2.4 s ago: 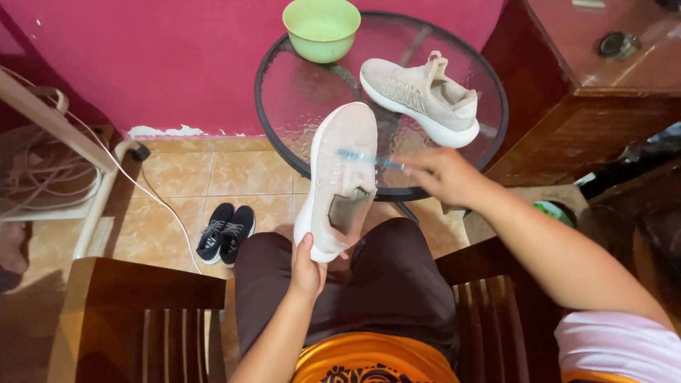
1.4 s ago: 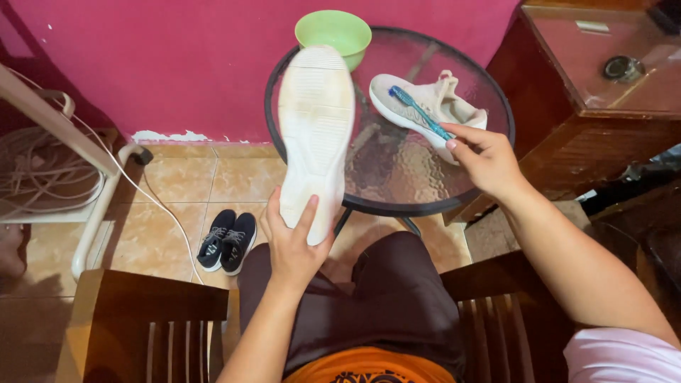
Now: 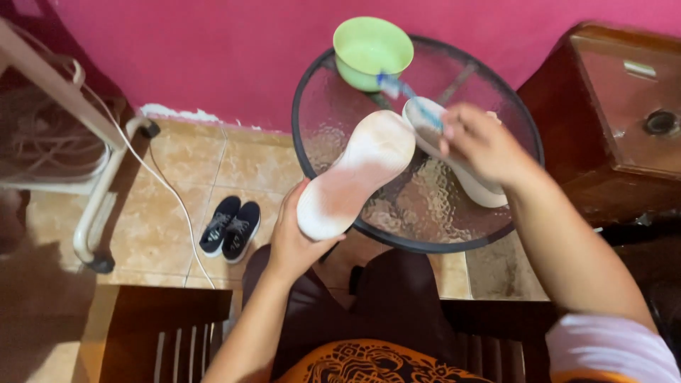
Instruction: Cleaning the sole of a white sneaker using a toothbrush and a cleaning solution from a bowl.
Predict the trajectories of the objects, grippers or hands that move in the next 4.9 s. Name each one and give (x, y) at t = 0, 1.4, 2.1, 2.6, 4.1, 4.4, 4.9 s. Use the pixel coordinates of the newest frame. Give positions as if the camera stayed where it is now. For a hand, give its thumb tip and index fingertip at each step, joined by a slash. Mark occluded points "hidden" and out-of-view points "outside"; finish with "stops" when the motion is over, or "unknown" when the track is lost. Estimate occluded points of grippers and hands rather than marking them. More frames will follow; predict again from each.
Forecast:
white sneaker: (356, 174) (376, 185) (379, 187) (377, 186) (394, 203) (391, 208) (395, 210)
blue toothbrush: (416, 102) (367, 213) (358, 221) (365, 218) (406, 225) (411, 210) (408, 219)
left hand: (343, 238)/(302, 181) (364, 241)/(333, 182) (368, 247)/(339, 183) (369, 243)/(336, 179) (388, 256)/(343, 203) (385, 264)/(340, 209) (383, 274)/(340, 217)
right hand: (444, 136)/(433, 129) (402, 239)/(397, 221) (394, 239)/(385, 226) (407, 241)/(388, 227) (426, 240)/(418, 226) (430, 229)/(422, 217) (429, 238)/(424, 225)

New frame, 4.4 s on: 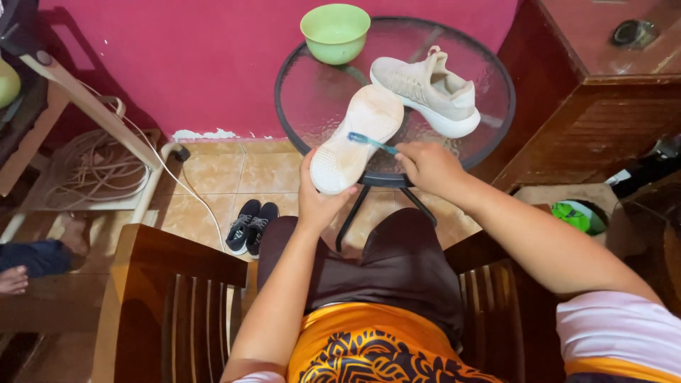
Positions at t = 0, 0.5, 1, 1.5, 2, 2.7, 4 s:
blue toothbrush: (380, 146) (378, 154) (373, 177) (379, 160) (384, 173) (381, 157) (413, 126)
left hand: (358, 190)/(313, 149) (357, 199)/(314, 157) (358, 200)/(315, 151) (361, 198)/(318, 154) (360, 200)/(320, 157) (359, 206)/(318, 165) (360, 211)/(324, 167)
right hand: (399, 159)/(393, 152) (399, 166)/(395, 158) (392, 182)/(390, 175) (397, 173)/(391, 166) (401, 189)/(393, 178) (396, 173)/(390, 164) (430, 148)/(430, 145)

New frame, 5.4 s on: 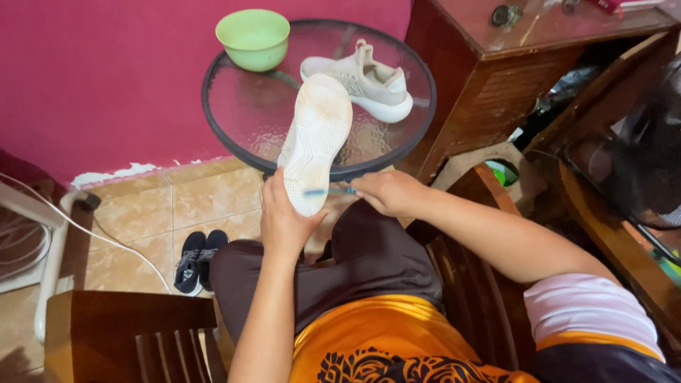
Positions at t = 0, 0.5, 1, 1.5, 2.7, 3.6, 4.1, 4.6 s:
blue toothbrush: (336, 191) (353, 158) (357, 148) (342, 172) (365, 133) (342, 164) (347, 101) (334, 128)
right hand: (359, 193)/(350, 187) (372, 163)/(365, 154) (379, 160)/(373, 153) (368, 179)/(353, 164) (381, 152)/(377, 144) (367, 168)/(354, 161) (364, 113)/(373, 119) (358, 138)/(363, 136)

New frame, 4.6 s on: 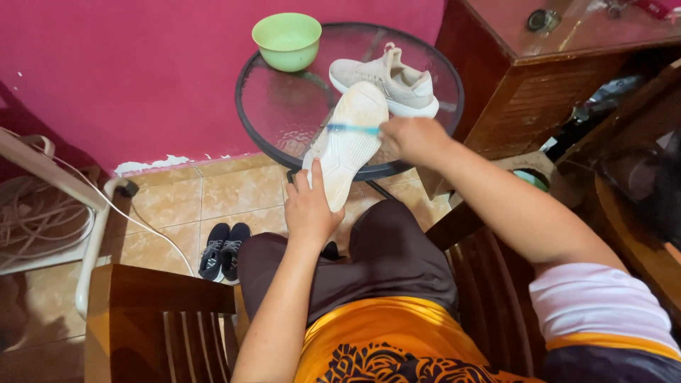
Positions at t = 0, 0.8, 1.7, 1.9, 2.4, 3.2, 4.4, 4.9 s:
white sneaker: (347, 144) (347, 144) (297, 121) (305, 128) (315, 137) (315, 129) (330, 154) (329, 151)
blue toothbrush: (360, 129) (367, 118) (331, 18) (313, 24) (296, 55) (341, 90) (347, 127) (361, 157)
left hand: (338, 208)/(313, 161) (337, 210)/(313, 162) (294, 191)/(263, 140) (294, 195)/(270, 143) (307, 211)/(279, 156) (321, 203)/(280, 155) (329, 219)/(297, 171) (330, 213)/(295, 166)
right hand: (383, 139)/(388, 138) (388, 131)/(392, 133) (358, 44)/(364, 35) (339, 33)/(329, 30) (311, 43)/(310, 49) (366, 112)/(359, 98) (376, 139)/(365, 134) (394, 175)/(374, 159)

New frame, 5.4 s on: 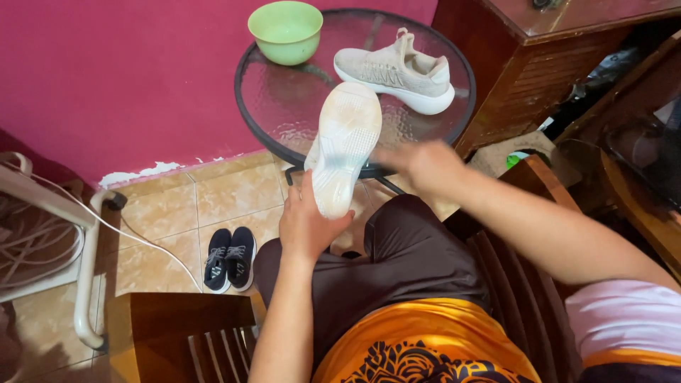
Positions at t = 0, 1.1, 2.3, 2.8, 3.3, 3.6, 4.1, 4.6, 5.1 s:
blue toothbrush: (354, 162) (370, 116) (358, 154) (385, 102) (376, 148) (379, 152) (399, 140) (371, 191) (398, 148)
right hand: (397, 168)/(375, 156) (402, 138)/(391, 121) (394, 157)/(381, 153) (413, 120)/(400, 110) (412, 154)/(395, 146) (420, 161)/(397, 147) (428, 155)/(414, 143) (408, 198)/(388, 187) (422, 158)/(407, 147)

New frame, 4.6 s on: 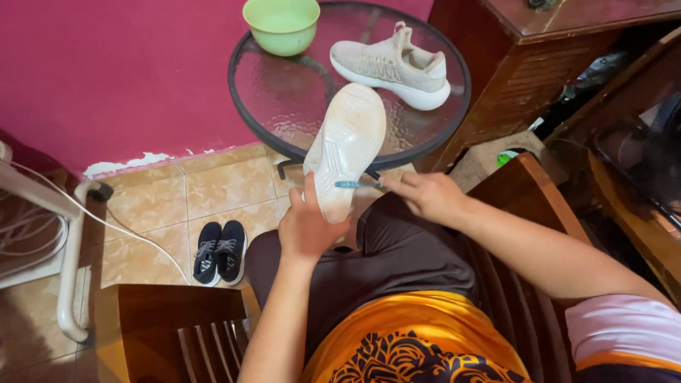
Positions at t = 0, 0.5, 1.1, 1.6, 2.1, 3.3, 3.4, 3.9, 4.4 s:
blue toothbrush: (366, 185) (394, 143) (397, 117) (397, 124) (400, 105) (345, 183) (353, 177) (372, 115) (352, 136)
right hand: (402, 193)/(383, 181) (417, 153)/(403, 142) (421, 134)/(409, 122) (423, 139)/(410, 125) (425, 124)/(412, 113) (385, 191)/(365, 179) (389, 186)/(370, 174) (402, 143)/(388, 119) (387, 148)/(373, 138)

